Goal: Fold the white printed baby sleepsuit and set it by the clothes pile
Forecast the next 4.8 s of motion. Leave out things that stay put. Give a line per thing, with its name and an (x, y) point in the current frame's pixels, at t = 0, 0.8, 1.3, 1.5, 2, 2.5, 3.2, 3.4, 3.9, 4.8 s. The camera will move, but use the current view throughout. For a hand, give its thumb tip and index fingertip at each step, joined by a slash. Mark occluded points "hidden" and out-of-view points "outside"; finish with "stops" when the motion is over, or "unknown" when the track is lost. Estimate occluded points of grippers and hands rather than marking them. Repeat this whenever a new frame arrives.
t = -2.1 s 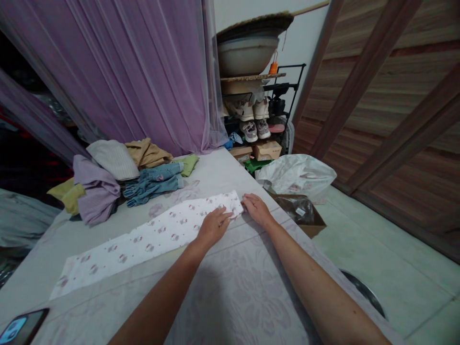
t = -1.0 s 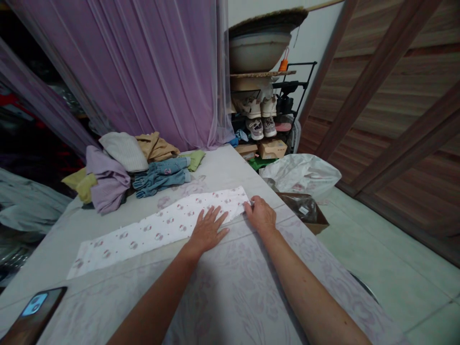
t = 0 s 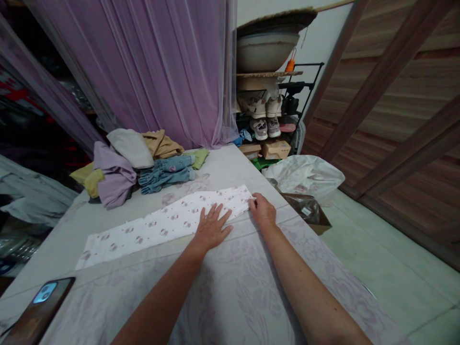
left hand: (229, 227)/(230, 212) (231, 227)/(229, 210) (196, 234)/(190, 218) (185, 239)/(181, 224) (159, 248)/(158, 232) (136, 253)/(129, 239) (114, 257)/(115, 249) (84, 257)/(88, 257) (93, 256)/(91, 257) (101, 235)/(102, 244)
right hand: (251, 200)/(252, 196) (248, 200)/(250, 193) (236, 212)/(234, 202) (215, 225)/(215, 211) (210, 242)/(209, 226) (200, 247)/(201, 231) (190, 253)/(191, 235) (190, 252)/(190, 236) (211, 209)/(211, 202) (222, 203)/(224, 193)

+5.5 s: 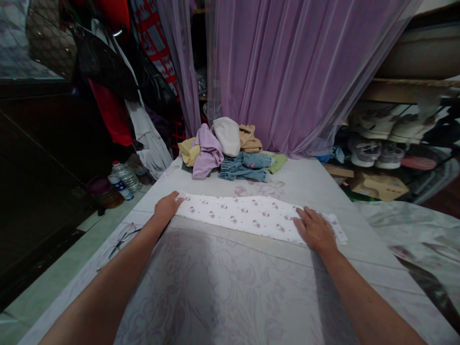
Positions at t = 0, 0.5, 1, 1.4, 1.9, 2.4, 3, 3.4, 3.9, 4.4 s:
left hand: (181, 198)/(177, 196) (199, 210)/(201, 200) (197, 212)/(197, 200) (194, 210)/(196, 200) stops
right hand: (296, 218)/(297, 210) (296, 218)/(296, 210) (283, 212)/(283, 202) (261, 204)/(258, 199) (269, 199)/(262, 198) (271, 203)/(268, 203) (269, 192)/(271, 196) (272, 192)/(274, 192) (284, 214)/(285, 206) (333, 220)/(341, 216)

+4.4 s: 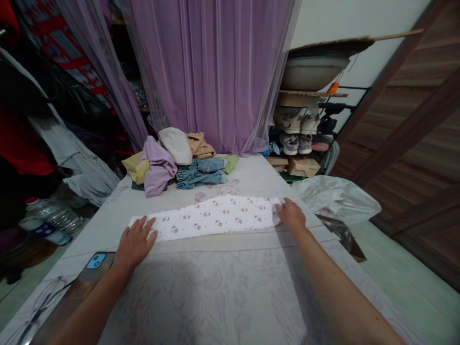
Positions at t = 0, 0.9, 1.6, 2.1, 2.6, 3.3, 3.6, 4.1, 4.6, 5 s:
left hand: (152, 232)/(152, 219) (153, 232)/(153, 219) (154, 233)/(153, 220) (191, 227)/(183, 214) (162, 227)/(154, 218) (162, 229)/(154, 218) (158, 237)/(153, 224) (130, 231)/(129, 226) (131, 232)/(130, 230) (130, 228)/(129, 222)
right hand: (277, 204)/(282, 199) (273, 203)/(277, 205) (243, 217)/(242, 204) (235, 228)/(234, 215) stops

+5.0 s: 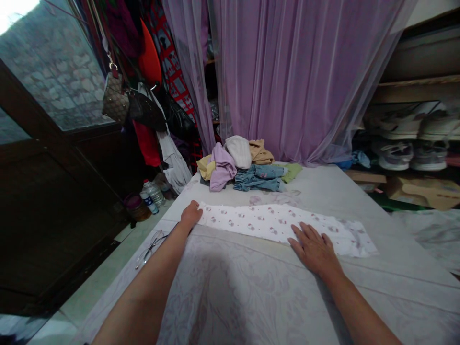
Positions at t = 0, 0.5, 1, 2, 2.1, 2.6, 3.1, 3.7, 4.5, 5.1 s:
left hand: (199, 211)/(198, 206) (199, 211)/(200, 208) (200, 208)/(200, 211) (195, 211)/(196, 213) (193, 210)/(195, 212) (216, 218)/(211, 207) (227, 218)/(221, 207) (231, 222)/(226, 210) (198, 215)/(194, 214) (225, 225)/(219, 213)
right hand: (292, 239)/(292, 227) (293, 239)/(292, 227) (292, 239)/(292, 227) (295, 237)/(297, 227) (295, 237)/(297, 227) (298, 234)/(304, 226) stops

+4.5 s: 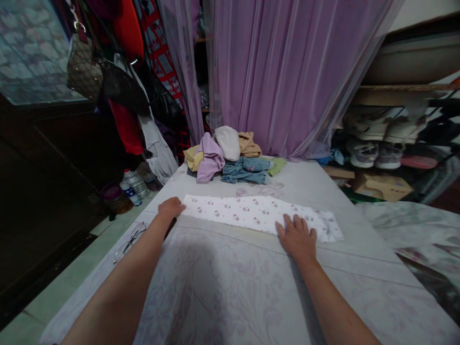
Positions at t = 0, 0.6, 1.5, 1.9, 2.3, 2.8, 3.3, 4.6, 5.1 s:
left hand: (184, 206)/(180, 206) (211, 216)/(205, 204) (184, 213)/(187, 215) (185, 212)/(187, 210) (188, 189)/(189, 188) (180, 175)/(180, 179) (190, 189)/(189, 190) (221, 226)/(222, 216) (234, 225)/(238, 222)
right hand: (279, 223)/(285, 216) (279, 223)/(284, 216) (324, 243)/(311, 234) (318, 242)/(314, 235) (297, 234)/(297, 223) (345, 224)/(338, 220) unknown

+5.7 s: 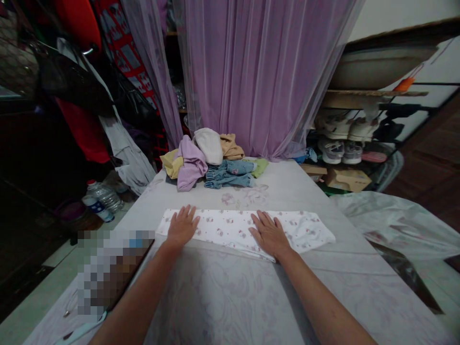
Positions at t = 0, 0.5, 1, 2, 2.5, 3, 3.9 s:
left hand: (199, 218)/(198, 208) (191, 218)/(184, 206) (235, 222)/(232, 209) (266, 255)/(270, 254) (272, 252)/(272, 253) (275, 241)/(266, 218) unknown
right hand: (251, 227)/(252, 215) (243, 226)/(244, 213) (274, 223)/(274, 212) (317, 226)/(321, 227) (322, 225)/(324, 215) (278, 230)/(277, 214) (291, 229)/(287, 217)

